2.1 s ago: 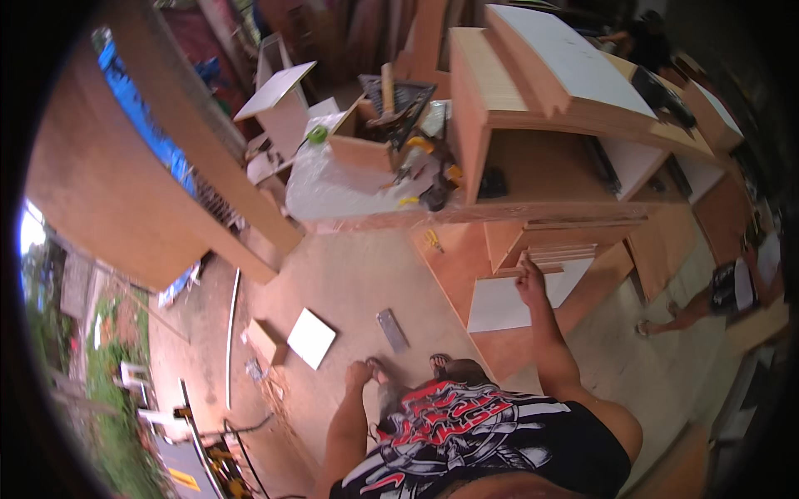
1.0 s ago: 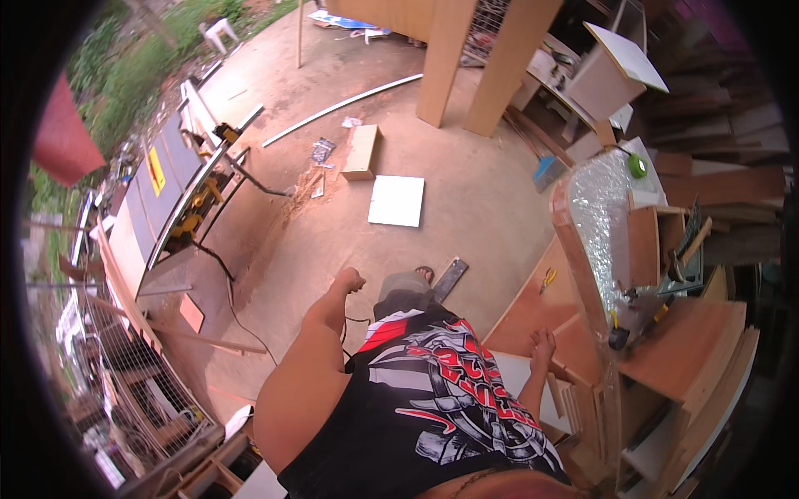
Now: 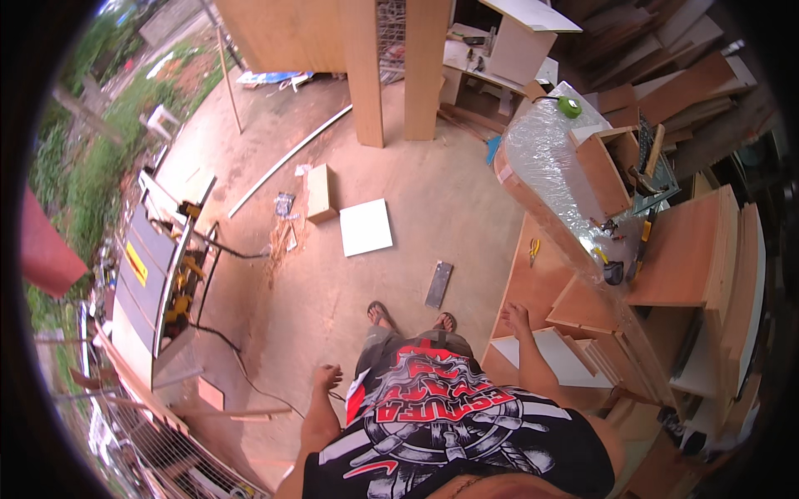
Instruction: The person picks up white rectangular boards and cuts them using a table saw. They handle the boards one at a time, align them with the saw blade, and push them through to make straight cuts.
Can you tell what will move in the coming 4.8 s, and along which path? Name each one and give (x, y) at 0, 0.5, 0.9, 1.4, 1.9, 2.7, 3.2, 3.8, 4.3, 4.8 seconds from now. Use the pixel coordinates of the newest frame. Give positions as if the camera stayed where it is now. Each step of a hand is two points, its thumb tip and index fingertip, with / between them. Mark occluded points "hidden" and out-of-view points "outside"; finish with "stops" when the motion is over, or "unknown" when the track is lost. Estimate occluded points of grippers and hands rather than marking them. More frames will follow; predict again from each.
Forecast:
wide white board: (534, 12) (534, 12) (534, 12) (534, 12) (534, 12) (535, 14) (542, 8) (553, 26) (512, 100) (435, 264)
left hand: (338, 364)/(338, 368) (316, 308)/(317, 312) (344, 258)/(343, 264) (399, 139)/(397, 147) (495, 39)/(500, 49) (520, 16)/(523, 22) outside/(517, 4) (476, 18)/(488, 23) (378, 136)/(400, 116) (316, 339)/(325, 301)
right hand: (505, 305)/(503, 305) (458, 300)/(459, 302) (460, 255)/(463, 258) (470, 143)/(467, 146) (498, 105)/(496, 110) (493, 126)/(490, 136) (515, 150)/(513, 157) (577, 186)/(571, 179) (604, 215)/(576, 188) (526, 288)/(514, 272)

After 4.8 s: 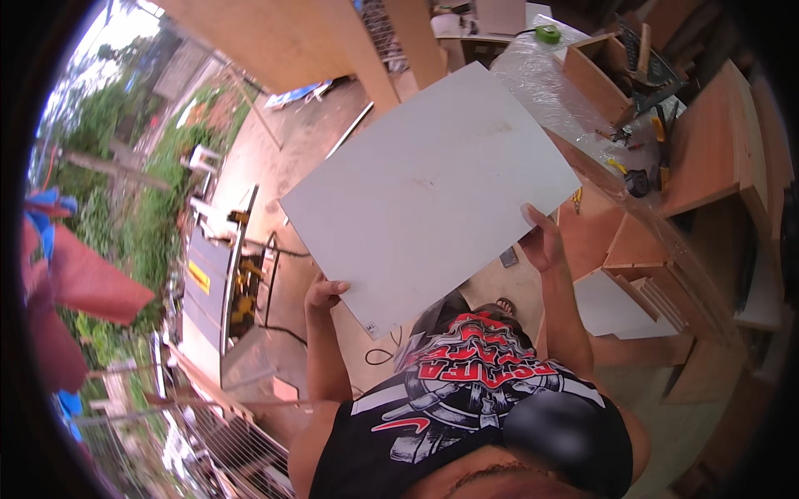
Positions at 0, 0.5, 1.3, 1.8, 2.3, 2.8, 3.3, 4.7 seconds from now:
wide white board: (428, 193) (342, 311) (269, 338) (229, 284) (228, 279) (226, 281) (230, 279) (233, 275)
left hand: (340, 286)/(350, 255) (340, 355)/(354, 340) (280, 379)/(288, 377) (234, 325)/(238, 327) (231, 315)/(236, 321) (239, 318)/(237, 325) (242, 321)/(248, 324) (245, 321)/(252, 324)
right hand: (532, 205)/(520, 193) (404, 360)/(397, 349) (306, 314)/(302, 308) (258, 261)/(258, 260) (257, 254)/(261, 255) (259, 244)/(262, 247) (262, 244)/(265, 248) (264, 248)/(270, 248)

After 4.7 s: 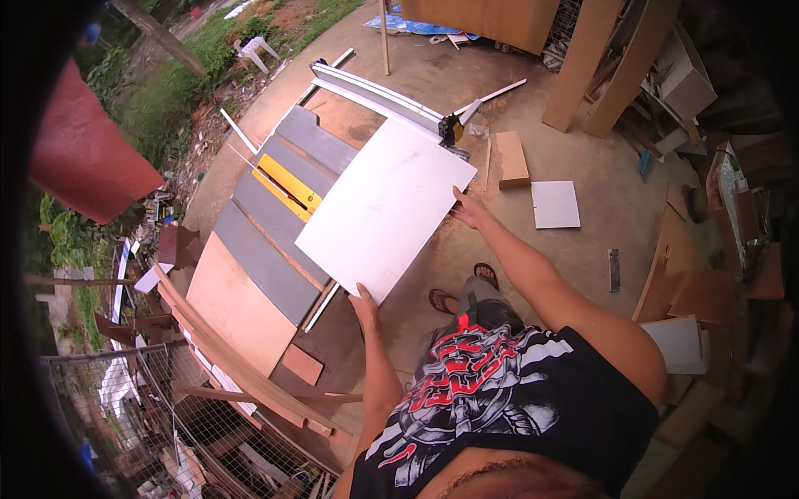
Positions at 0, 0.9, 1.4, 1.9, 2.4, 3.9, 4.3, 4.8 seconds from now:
wide white board: (387, 207) (376, 246) (381, 251) (382, 248) (382, 248) (387, 201) (386, 198) (377, 198)
left hand: (358, 283)/(356, 288) (351, 328)/(353, 329) (355, 332)/(359, 333) (355, 330)/(361, 332) (356, 327)/(358, 328) (356, 272)/(357, 280) (355, 268)/(350, 282) (351, 272)/(340, 279)
right hand: (454, 188)/(452, 191) (411, 141)/(414, 132) (415, 126)/(414, 122) (401, 132)/(404, 119) (414, 130)/(400, 105) (460, 154)/(460, 161) (460, 149)/(459, 159) (467, 201)/(468, 217)

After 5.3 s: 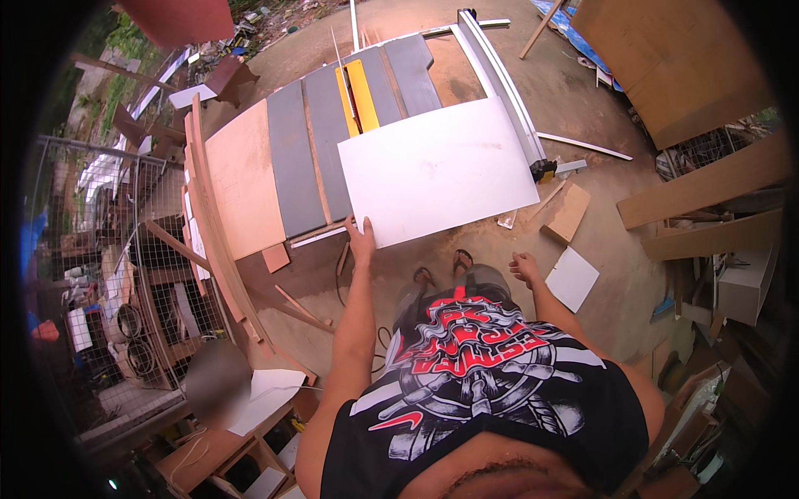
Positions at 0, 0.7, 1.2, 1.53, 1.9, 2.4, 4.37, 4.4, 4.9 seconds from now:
left hand: (367, 219)/(351, 214) outside outside outside (511, 475)/(539, 443) (448, 344)/(441, 334) (579, 407)/(576, 399) (587, 417)/(584, 407) outside
right hand: (512, 252)/(513, 258) (525, 288)/(524, 290) (489, 362)/(488, 363) (494, 371)/(492, 371) (507, 393)/(504, 390) (501, 424)/(497, 420) (518, 471)/(513, 467) (515, 476)/(511, 472) outside

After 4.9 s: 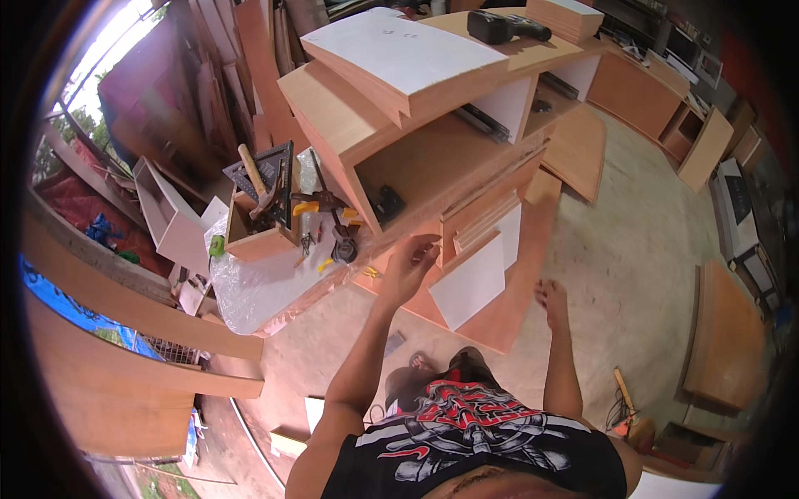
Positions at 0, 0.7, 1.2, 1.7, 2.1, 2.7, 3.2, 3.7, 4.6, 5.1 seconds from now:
narrow white board with handwritten numbers: (402, 50) (403, 51) (373, 102) (260, 382) outside outside outside outside outside outside
left hand: (438, 250)/(436, 240) (424, 118)/(369, 107) (349, 162)/(324, 179) outside/(272, 494) outside outside outside outside outside outside
right hand: (545, 279)/(541, 282) (491, 61)/(487, 57) (428, 135)/(434, 103) (413, 361)/(356, 315) outside outside outside outside outside outside

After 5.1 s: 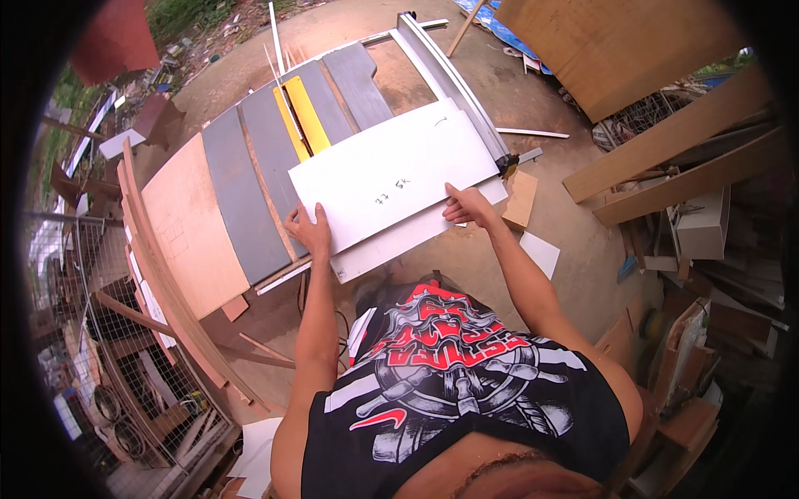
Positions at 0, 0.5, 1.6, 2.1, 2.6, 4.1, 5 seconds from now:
wide white board: (406, 233) (406, 233) (417, 228) (417, 240) (410, 256) (320, 250) (320, 250)
narrow white board with handwritten numbers: (399, 185) (396, 186) (396, 184) (396, 192) (381, 210) (231, 251) (155, 237)
left hand: (320, 208)/(300, 203) (322, 215)/(298, 214) (329, 227)/(311, 226) (327, 234)/(306, 236) (310, 255)/(304, 267) (196, 298)/(194, 293) (202, 302)/(199, 297)
right hand: (448, 183)/(449, 203) (507, 192)/(509, 199) (500, 166)/(499, 181) (491, 178)/(492, 191) (480, 192)/(476, 199) (316, 197)/(329, 186) (391, 229)/(400, 228)

